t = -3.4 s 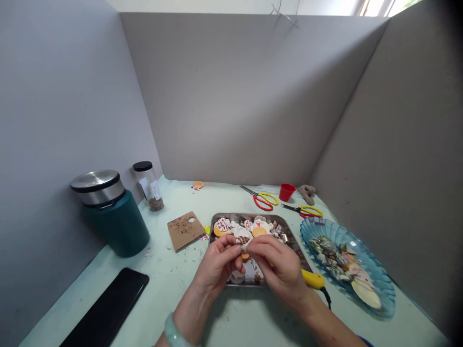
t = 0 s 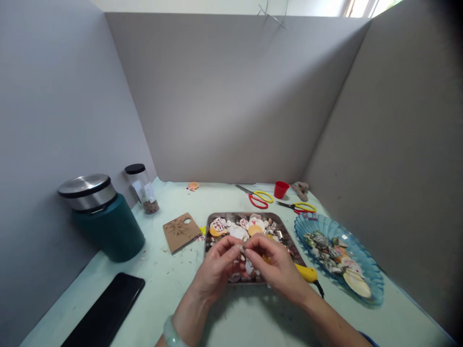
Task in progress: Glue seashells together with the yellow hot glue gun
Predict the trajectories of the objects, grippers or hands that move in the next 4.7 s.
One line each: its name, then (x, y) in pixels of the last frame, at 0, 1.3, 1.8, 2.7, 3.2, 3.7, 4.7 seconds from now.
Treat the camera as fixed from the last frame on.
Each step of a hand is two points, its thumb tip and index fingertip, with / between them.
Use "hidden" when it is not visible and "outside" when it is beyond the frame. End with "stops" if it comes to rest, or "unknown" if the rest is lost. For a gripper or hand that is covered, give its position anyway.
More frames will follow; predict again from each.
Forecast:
yellow hot glue gun: (305, 273) (305, 273) (305, 273) (305, 273) (305, 273) (305, 273) (272, 261)
small brownish seashell cluster: (242, 250) (248, 241) (244, 245) (271, 237) (342, 245) hidden hidden
left hand: (241, 246)/(242, 248) (231, 234)/(239, 237) (238, 239)/(239, 247) (239, 239)/(239, 239) (241, 241)/(241, 240) (235, 239)/(232, 237) (217, 230)/(218, 234)
right hand: (247, 250)/(247, 256) (251, 241)/(255, 249) (246, 244)/(252, 251) (276, 240)/(275, 247) (346, 244)/(343, 247) (308, 262)/(305, 261) (286, 269)/(279, 254)

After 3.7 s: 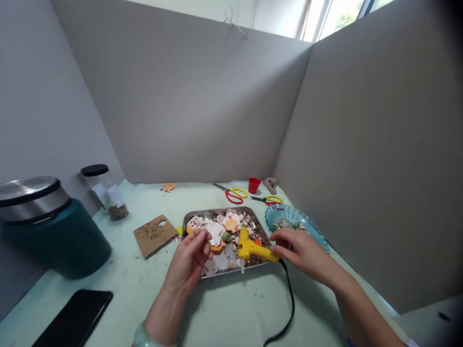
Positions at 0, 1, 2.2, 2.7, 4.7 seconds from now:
yellow hot glue gun: (251, 249) (245, 248) hidden (256, 223) (257, 224)
left hand: (208, 233)/(207, 232) (191, 226)/(192, 231) (183, 274)/(188, 258) outside/(42, 338) (214, 238)/(216, 231)
right hand: (273, 244)/(271, 245) (256, 255)/(251, 243) unknown

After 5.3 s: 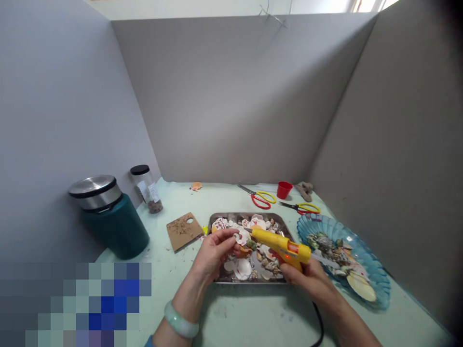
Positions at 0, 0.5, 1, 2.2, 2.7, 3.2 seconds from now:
orange scallop shell: (243, 251) (243, 251) (243, 251) (241, 237) (241, 232) hidden
left hand: (239, 238)/(238, 232) (234, 234)/(231, 230) (242, 250)/(250, 250) (243, 247)/(242, 246) (249, 250)/(248, 247) (249, 244)/(253, 242)
right hand: (278, 264)/(270, 253) (276, 250)/(271, 248) unknown

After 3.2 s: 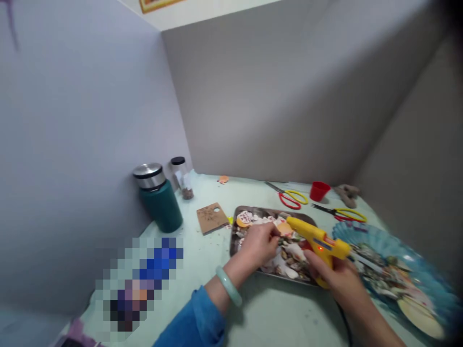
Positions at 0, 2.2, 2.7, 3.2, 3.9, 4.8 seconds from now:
yellow hot glue gun: (320, 243) (316, 251) (292, 246) stops
small white seashell: (279, 237) (265, 222) (257, 221) stops
left hand: (274, 239)/(278, 238) (264, 221)/(262, 226) (258, 221)/(256, 224) stops
right hand: (303, 251)/(302, 247) (295, 256)/(296, 249) (284, 252)/(281, 249) stops

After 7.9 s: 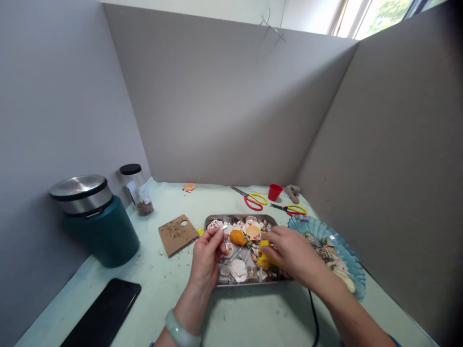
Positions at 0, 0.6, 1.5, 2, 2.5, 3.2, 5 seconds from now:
small white seashell: (224, 228) (222, 227) (238, 236) (240, 235) (241, 240) (242, 242) (230, 229)
small speckled gray seashell: hidden hidden (256, 230) (250, 234) (246, 237) (245, 238) hidden
left hand: (224, 229)/(221, 230) (222, 229)/(221, 231) (237, 236)/(236, 239) (240, 238)/(238, 240) (242, 242)/(241, 243) (244, 243)/(243, 245) (233, 234)/(228, 229)
right hand: (263, 247)/(262, 246) (246, 243)/(243, 244) (256, 227)/(260, 233) (253, 234)/(253, 236) (250, 240)/(248, 240) (251, 242)/(246, 241) (242, 251)/(239, 255)

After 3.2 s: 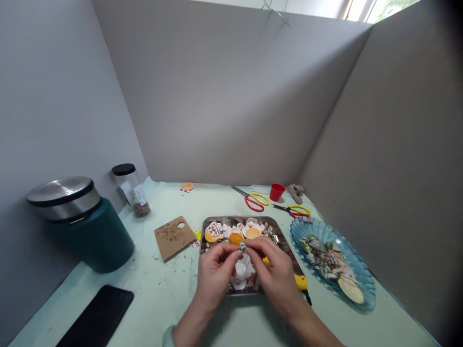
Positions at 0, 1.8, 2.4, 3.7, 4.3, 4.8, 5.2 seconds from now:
small white seashell: (240, 250) (228, 235) (240, 249) stops
left hand: (242, 251)/(241, 252) (231, 241)/(226, 234) (246, 253)/(240, 244) (245, 252)/(244, 246) (243, 251)/(242, 246) (244, 252)/(241, 247) (245, 252)/(243, 249)
right hand: (250, 250)/(244, 249) (241, 257)/(237, 261) (249, 249)/(251, 250) (250, 251)/(247, 254) stops

